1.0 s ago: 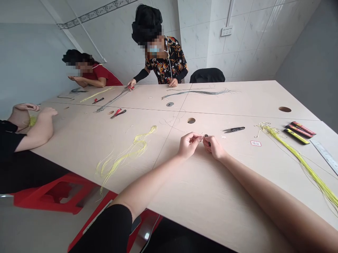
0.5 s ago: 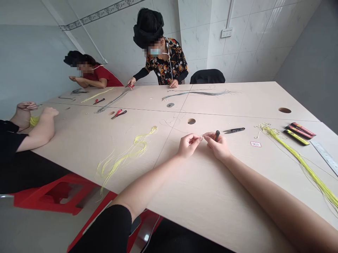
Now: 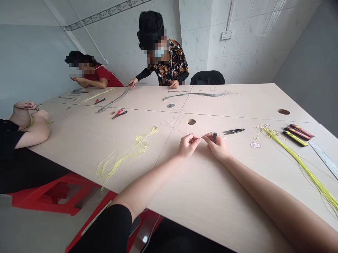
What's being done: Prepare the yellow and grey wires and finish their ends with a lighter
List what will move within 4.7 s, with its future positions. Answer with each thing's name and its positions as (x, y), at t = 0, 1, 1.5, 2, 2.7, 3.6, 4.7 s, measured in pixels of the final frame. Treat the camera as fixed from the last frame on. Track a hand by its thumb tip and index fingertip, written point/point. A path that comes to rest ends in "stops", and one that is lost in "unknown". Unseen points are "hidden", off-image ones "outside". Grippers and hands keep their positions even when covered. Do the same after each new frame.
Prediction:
black and orange lighter: (214, 138) (299, 126) outside (268, 129) (220, 147) (218, 151) (218, 150)
yellow wire with hook: (202, 137) (285, 133) outside (260, 130) hidden hidden hidden
left hand: (202, 138)/(199, 143) (203, 153)/(205, 155) (202, 153)/(204, 156) (202, 154)/(205, 157) (202, 153)/(205, 157) (158, 133)/(159, 132) (165, 133)/(166, 134)

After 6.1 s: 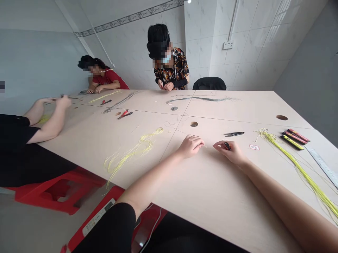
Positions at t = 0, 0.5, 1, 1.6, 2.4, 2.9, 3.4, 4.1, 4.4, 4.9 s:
black and orange lighter: (227, 146) (221, 151) (219, 151) (219, 148) (220, 147) (219, 148) (220, 148) (221, 145) (216, 146) (210, 149)
yellow wire with hook: (204, 145) (208, 150) (208, 150) (210, 149) (208, 148) (208, 149) (208, 148) (209, 147) (205, 141) (203, 142)
left hand: (202, 144)/(203, 147) (206, 148)/(206, 151) (206, 152)/(206, 151) (210, 152)/(207, 154) (207, 151)/(207, 153) (209, 151)/(206, 154) (207, 150)/(205, 153) (208, 150)/(206, 152) (205, 143)/(203, 147) (203, 142)/(201, 146)
right hand: (214, 145)/(214, 148) (210, 150)/(208, 154) (210, 151)/(209, 154) (211, 148)/(212, 152) (210, 147)/(211, 152) (212, 149)/(211, 152) (212, 148)/(210, 150) (213, 146)/(212, 148) (210, 145)/(214, 150) (206, 144)/(210, 153)

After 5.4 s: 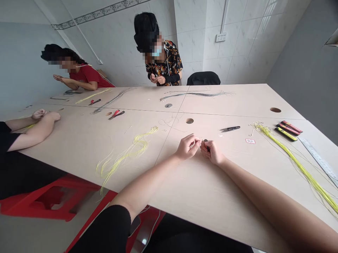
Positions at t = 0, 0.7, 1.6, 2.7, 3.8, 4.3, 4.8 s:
black and orange lighter: (206, 146) (206, 145) (205, 145) (214, 140) (213, 140) (212, 138) (207, 143)
right hand: (204, 142)/(207, 150) (203, 142)/(207, 149) (203, 141)/(206, 149) (202, 138)/(202, 143) (202, 139)/(202, 142) (204, 139)/(202, 141) (205, 137)/(206, 147)

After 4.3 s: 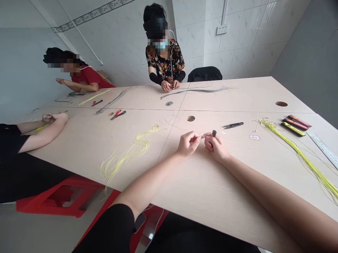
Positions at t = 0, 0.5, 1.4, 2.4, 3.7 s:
black and orange lighter: (214, 136) (209, 141) (208, 140) (216, 137) (215, 136)
right hand: (205, 136)/(203, 139) (206, 134)/(207, 145) (203, 137)/(207, 146) (203, 137)/(203, 139) (204, 136)/(204, 139)

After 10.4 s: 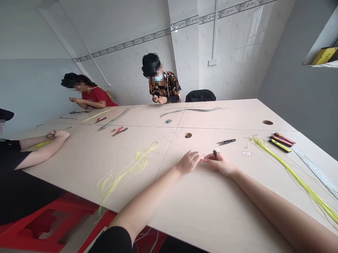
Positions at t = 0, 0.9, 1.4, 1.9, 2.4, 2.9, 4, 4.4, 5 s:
black and orange lighter: (215, 155) (216, 154) (217, 154) (217, 155) (217, 156) (216, 155) (212, 155) (211, 157) (208, 158)
left hand: (198, 159)/(201, 162) (206, 159)/(203, 157) (208, 161)/(205, 161) (207, 163)/(205, 161) (206, 162)/(205, 161) (205, 160)/(205, 161) (203, 153)/(198, 159) stops
right hand: (204, 160)/(205, 165) (206, 157)/(211, 161) (206, 157)/(210, 161) (207, 157)/(210, 161) (206, 157)/(209, 161) (207, 157)/(207, 160) (210, 151)/(210, 160) (208, 152)/(212, 163) (207, 159)/(213, 163)

